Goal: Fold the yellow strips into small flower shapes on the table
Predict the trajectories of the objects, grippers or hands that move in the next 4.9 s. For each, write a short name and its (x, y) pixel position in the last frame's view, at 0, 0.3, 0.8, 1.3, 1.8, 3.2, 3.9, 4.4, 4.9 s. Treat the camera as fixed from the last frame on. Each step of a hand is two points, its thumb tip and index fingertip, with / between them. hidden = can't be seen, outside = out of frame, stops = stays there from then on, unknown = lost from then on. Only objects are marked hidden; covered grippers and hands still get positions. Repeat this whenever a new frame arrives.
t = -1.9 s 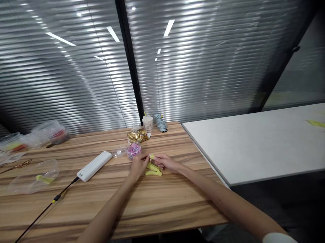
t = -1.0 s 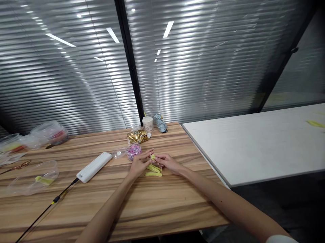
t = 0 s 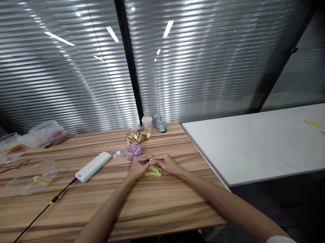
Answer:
folded yellow strip: (152, 161) (152, 160) (151, 160) (153, 157) (157, 150) hidden (152, 158) (149, 164) (151, 158)
left hand: (154, 162)/(155, 156) (153, 160)/(155, 156) (155, 163)/(156, 158) (158, 163)/(158, 163) (159, 163)/(161, 163) (151, 157)/(155, 157) (149, 154)/(153, 156) (147, 152)/(150, 159) (150, 156)/(153, 155)
right hand: (154, 161)/(149, 160) (154, 161)/(149, 160) (155, 161)/(153, 162) (158, 157)/(155, 158) (161, 150)/(158, 150) (159, 157)/(155, 156) (158, 161)/(153, 162) (156, 167)/(151, 165) (157, 163)/(152, 161)

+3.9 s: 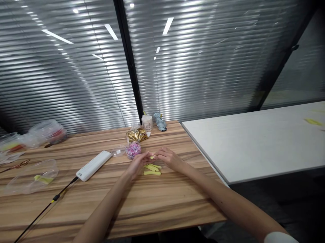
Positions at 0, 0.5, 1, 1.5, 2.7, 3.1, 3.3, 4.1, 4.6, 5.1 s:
folded yellow strip: (153, 157) (150, 162) (151, 157) (157, 152) (156, 158) (157, 157) (157, 157) (105, 133) (72, 152) (63, 160)
left hand: (149, 152)/(153, 155) (148, 151)/(151, 157) (151, 154)/(154, 153) (146, 150)/(153, 150) (154, 159)/(154, 157) (154, 159)/(155, 156) (153, 158)/(154, 156) (106, 142)/(105, 140) (80, 156)/(78, 156) unknown
right hand: (158, 160)/(154, 160) (156, 165)/(152, 164) (158, 161)/(153, 159) (159, 155)/(158, 153) (157, 158)/(155, 157) (156, 159)/(154, 155) (156, 159)/(154, 153) (158, 157)/(155, 151) (157, 157)/(155, 152) (157, 158)/(153, 153)

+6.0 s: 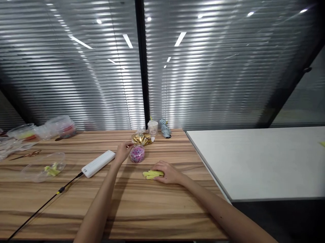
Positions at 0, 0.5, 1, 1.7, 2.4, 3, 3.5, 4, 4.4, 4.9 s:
bunch of yellow strips: (153, 174) (152, 171) (152, 171) (153, 170) (153, 170) (153, 170) (153, 171) (150, 172) (158, 163) (162, 164)
left hand: (134, 145)/(136, 145) (137, 151)/(139, 152) (137, 148)/(139, 147) (138, 149)/(141, 148) (137, 150)/(138, 149) (135, 149)/(139, 148) (136, 149)/(137, 150) (149, 150)/(152, 149) (155, 157)/(155, 161) (159, 168)/(157, 167)
right hand: (155, 180)/(151, 171) (156, 173)/(152, 169) (156, 173)/(152, 169) (156, 173)/(152, 168) (156, 173)/(152, 168) (155, 173)/(151, 168) (155, 173)/(151, 168) (156, 173)/(151, 170) (159, 167)/(157, 159) (163, 160)/(161, 159)

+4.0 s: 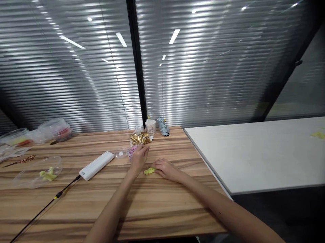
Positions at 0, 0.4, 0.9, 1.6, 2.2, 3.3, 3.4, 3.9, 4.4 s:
bunch of yellow strips: (150, 171) (157, 162) (161, 162) (161, 165) stops
left hand: (148, 149)/(151, 148) (154, 156)/(154, 160) (158, 166)/(157, 165) (156, 158)/(156, 162) (157, 158)/(158, 154) (156, 156)/(158, 154) stops
right hand: (155, 172)/(150, 169) (158, 165)/(156, 157) (162, 159)/(160, 158) (166, 152)/(164, 151) (162, 155)/(160, 154) (161, 156)/(159, 156) stops

